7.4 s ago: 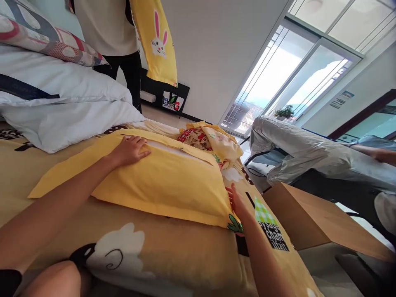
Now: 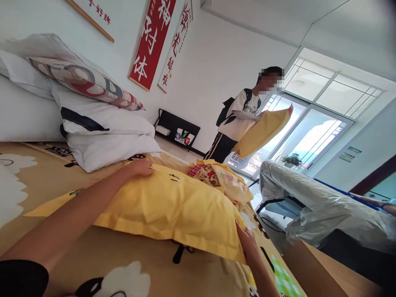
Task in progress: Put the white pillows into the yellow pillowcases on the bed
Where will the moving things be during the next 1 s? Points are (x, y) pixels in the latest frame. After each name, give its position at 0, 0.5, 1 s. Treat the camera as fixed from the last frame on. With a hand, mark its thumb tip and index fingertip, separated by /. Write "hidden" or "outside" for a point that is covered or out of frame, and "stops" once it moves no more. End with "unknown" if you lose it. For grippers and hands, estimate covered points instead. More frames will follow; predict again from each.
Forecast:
yellow pillowcase with carrot print: (158, 205) (155, 230) (154, 227)
left hand: (156, 172)/(150, 167) (171, 174)/(171, 176) (191, 221)/(194, 220)

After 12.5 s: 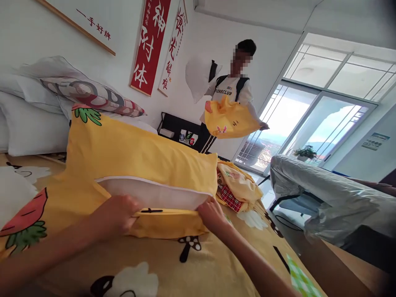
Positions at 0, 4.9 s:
yellow pillowcase with carrot print: (136, 177) (160, 188)

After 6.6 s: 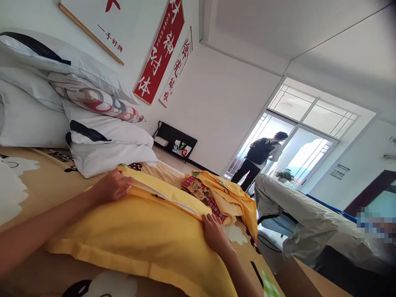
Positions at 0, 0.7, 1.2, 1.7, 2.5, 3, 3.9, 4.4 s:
yellow pillowcase with carrot print: (142, 227) (139, 225) (138, 226) (150, 228) (151, 225) (146, 227) (154, 224) (157, 221)
white pillow: (155, 191) (162, 195) (161, 194) (165, 197) (160, 197) (156, 196) stops
right hand: (207, 222)/(203, 222) (195, 212)/(192, 213) (215, 236)/(212, 228) (214, 230)/(211, 226) (212, 225)/(214, 228) (212, 229)/(211, 227) (214, 227)/(212, 229) (216, 221)/(215, 225)

